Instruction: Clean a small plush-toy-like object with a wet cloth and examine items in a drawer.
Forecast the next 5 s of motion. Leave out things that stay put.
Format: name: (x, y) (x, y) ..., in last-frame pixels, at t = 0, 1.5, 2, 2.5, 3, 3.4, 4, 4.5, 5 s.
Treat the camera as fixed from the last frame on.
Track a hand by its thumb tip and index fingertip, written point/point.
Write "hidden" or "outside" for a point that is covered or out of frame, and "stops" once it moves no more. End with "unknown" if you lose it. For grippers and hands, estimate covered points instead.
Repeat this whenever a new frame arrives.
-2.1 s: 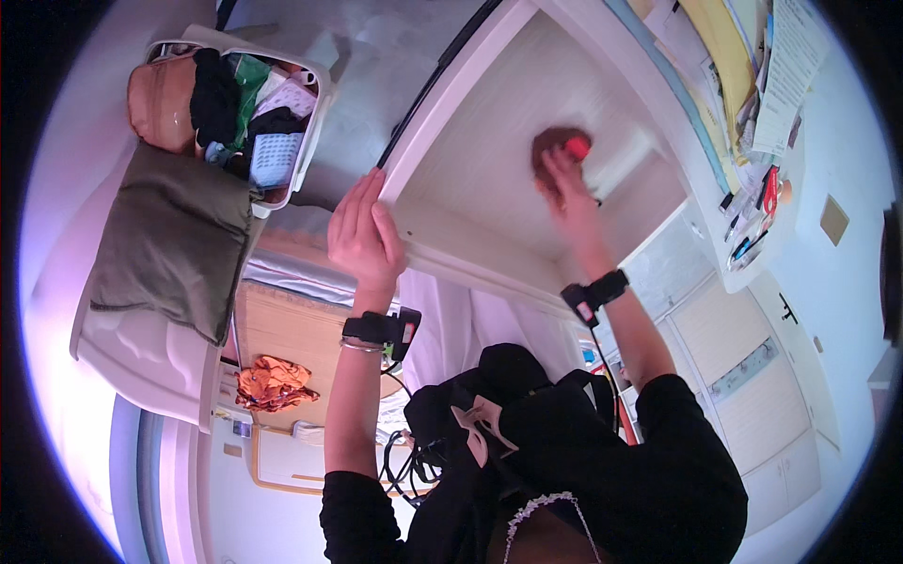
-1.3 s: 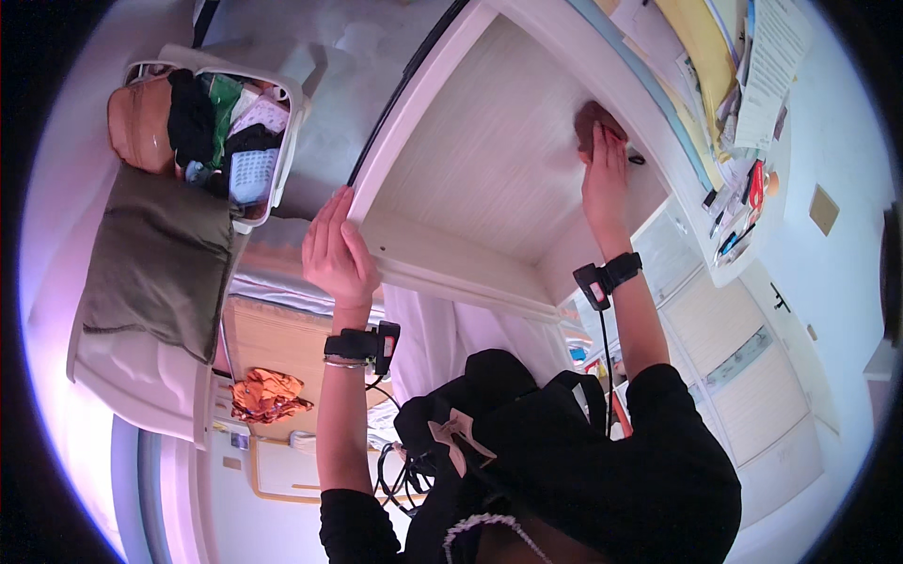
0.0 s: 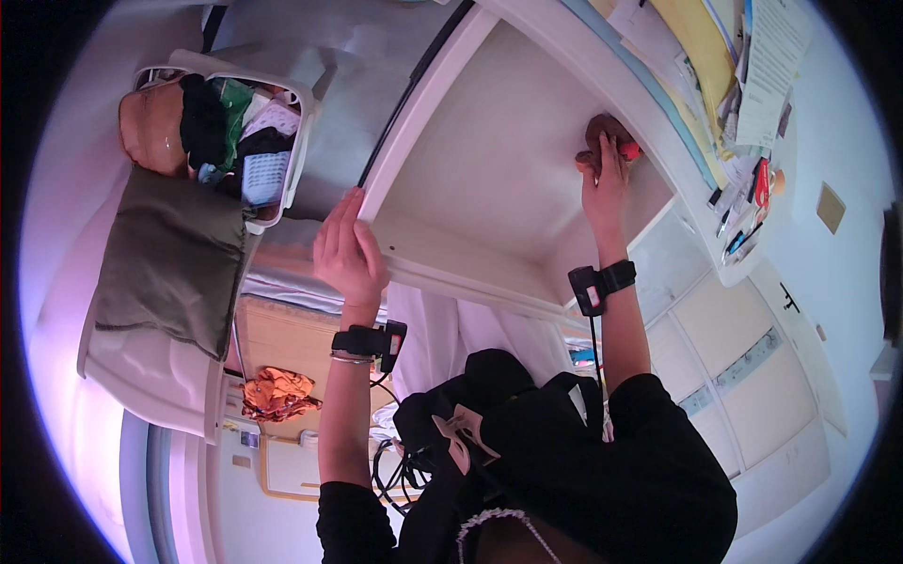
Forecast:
orange and brown plush cleaning cloth: (607, 144) (521, 251) (408, 203) (514, 207) (572, 219) (545, 232) (513, 253) (554, 224) (537, 246)
left hand: (357, 219)/(360, 192) (357, 218)/(359, 190) (359, 218)/(359, 191) (355, 217)/(356, 191) (356, 216)/(343, 188) (507, 237)/(488, 202) (498, 244)/(496, 220) (531, 273)/(542, 246) (330, 204)/(336, 190)
right hand: (588, 165)/(605, 135) (511, 255)/(525, 247) (413, 218)/(421, 200) (535, 221)/(525, 194) (600, 237)/(594, 207) (586, 228)/(560, 208) (536, 256)/(525, 224) (556, 232)/(550, 209) (535, 265)/(539, 250)

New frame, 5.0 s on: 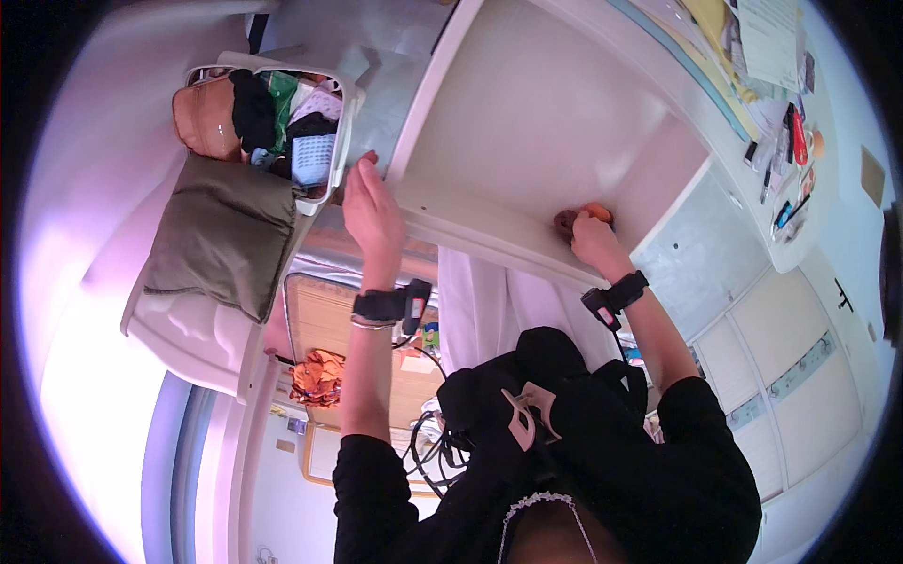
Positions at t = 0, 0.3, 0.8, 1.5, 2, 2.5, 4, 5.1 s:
orange and brown plush cleaning cloth: (581, 221) (549, 212) (446, 161) (564, 214) (440, 166) (512, 43) (523, 205) (436, 170)
left hand: (365, 165)/(373, 157) (361, 169)/(376, 154) (372, 167)/(390, 156) stops
right hand: (579, 240)/(584, 225) (555, 228)/(558, 221) (441, 175)/(444, 165) (561, 226)/(563, 215) (451, 193)/(427, 178) (513, 89)/(497, 60) (530, 222)/(523, 205) (433, 172)/(436, 154)

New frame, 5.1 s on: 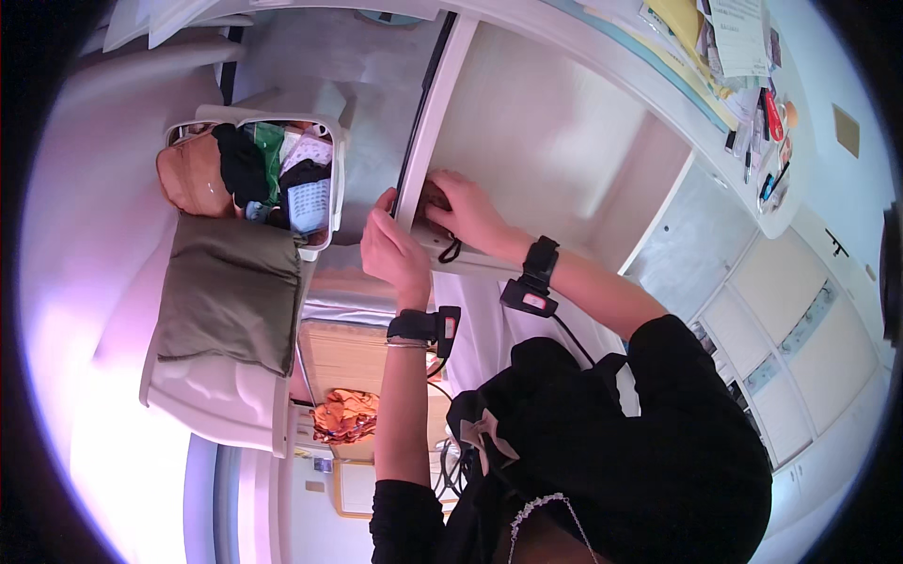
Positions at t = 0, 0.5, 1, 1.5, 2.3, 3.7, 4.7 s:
orange and brown plush cleaning cloth: (436, 204) (506, 223) (584, 185) (635, 126) (595, 232) (502, 63) (583, 238)
right hand: (433, 207)/(433, 189) (514, 224)/(505, 211) (591, 201)/(579, 185) (644, 148)/(637, 119) (579, 248)/(579, 242) (487, 89)/(490, 49) (580, 248)/(565, 236)

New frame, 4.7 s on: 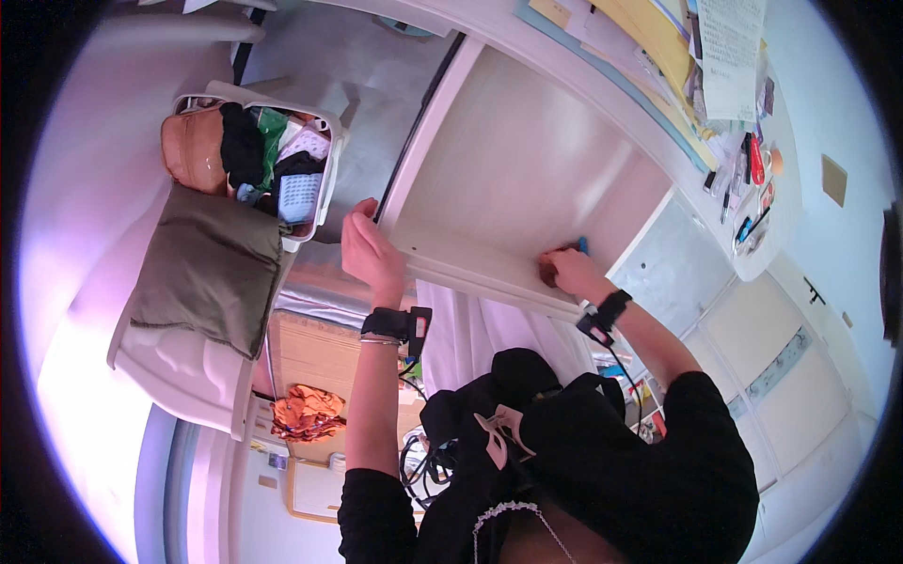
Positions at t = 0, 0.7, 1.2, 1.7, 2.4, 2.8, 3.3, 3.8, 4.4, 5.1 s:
orange and brown plush cleaning cloth: (559, 264) (481, 230) (610, 151) (522, 92) (407, 180) (483, 239) (418, 218) (487, 125) (443, 173) (613, 173)
right hand: (555, 273)/(542, 260) (495, 249)/(479, 237) (607, 177)/(610, 144) (521, 122)/(523, 88) (416, 240)/(392, 213) (498, 260)/(484, 239) (413, 237)/(403, 224) (495, 145)/(494, 126) (461, 191)/(440, 167) (612, 196)/(621, 179)

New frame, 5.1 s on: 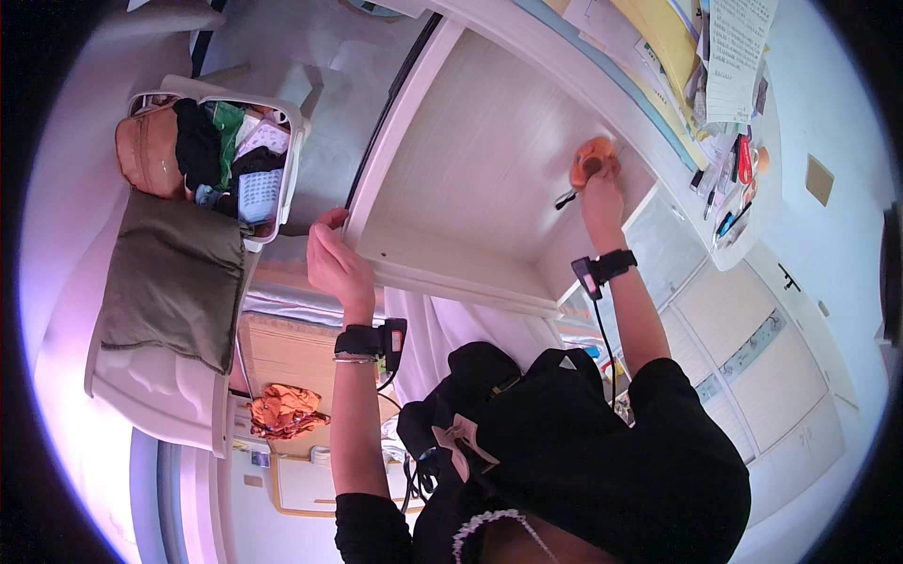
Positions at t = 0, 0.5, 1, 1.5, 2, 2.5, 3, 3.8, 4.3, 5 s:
orange and brown plush cleaning cloth: (594, 164) (504, 255) (453, 241) (604, 167) (519, 243) (640, 241) (602, 277) (351, 189) (494, 196) (567, 182)
white wooden drawer: (497, 169) (497, 169) (497, 169) (497, 169) (497, 169) (497, 169) (497, 169) (497, 169) (531, 123) hidden
left hand: (321, 226)/(342, 215) (320, 225)/(339, 215) (320, 219)/(336, 212) (320, 222)/(336, 210) (325, 216)/(340, 205) (322, 215)/(334, 207) (313, 219)/(328, 203) (390, 255)/(407, 237) (470, 205)/(479, 155) (386, 59)/(378, 30)
right hand: (592, 187)/(602, 170) (511, 267)/(513, 258) (461, 253)/(460, 244) (611, 177)/(610, 168) (516, 249)/(520, 239) (641, 249)/(651, 236) (609, 278)/(605, 270) (366, 187)/(352, 180) (534, 195)/(516, 162) (597, 202)/(598, 168)

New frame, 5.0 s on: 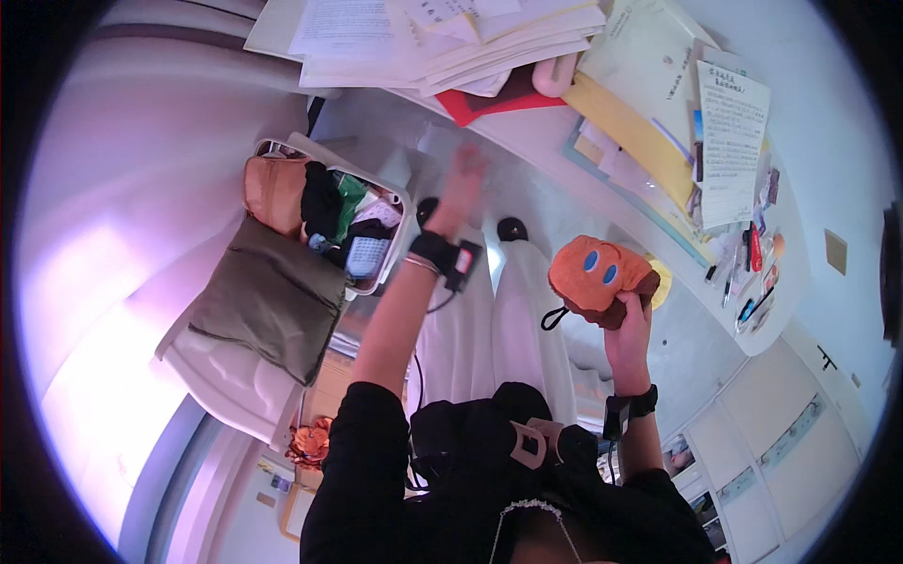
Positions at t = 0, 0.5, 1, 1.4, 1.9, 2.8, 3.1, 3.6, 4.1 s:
orange and brown plush cleaning cloth: (601, 279) (578, 294) (551, 281) (490, 274) (427, 174) (454, 233) (443, 231) (379, 192) (398, 207)
white wooden drawer with ring handle: (409, 99) (400, 93) (386, 138) (370, 162) (358, 166) stops
left hand: (485, 173)/(479, 148) (405, 91)/(397, 90) (369, 176)/(366, 173) (353, 239)/(348, 231) (334, 243)/(336, 240) (290, 205)/(291, 213) (292, 206)/(290, 210) unknown
right hand: (620, 294)/(625, 269) (595, 305)/(603, 285) (571, 292)/(583, 269) (510, 278)/(516, 255) (445, 190)/(440, 159) (465, 245)/(462, 245) (453, 236)/(444, 239) (397, 209)/(385, 206) (415, 216)/(398, 216)

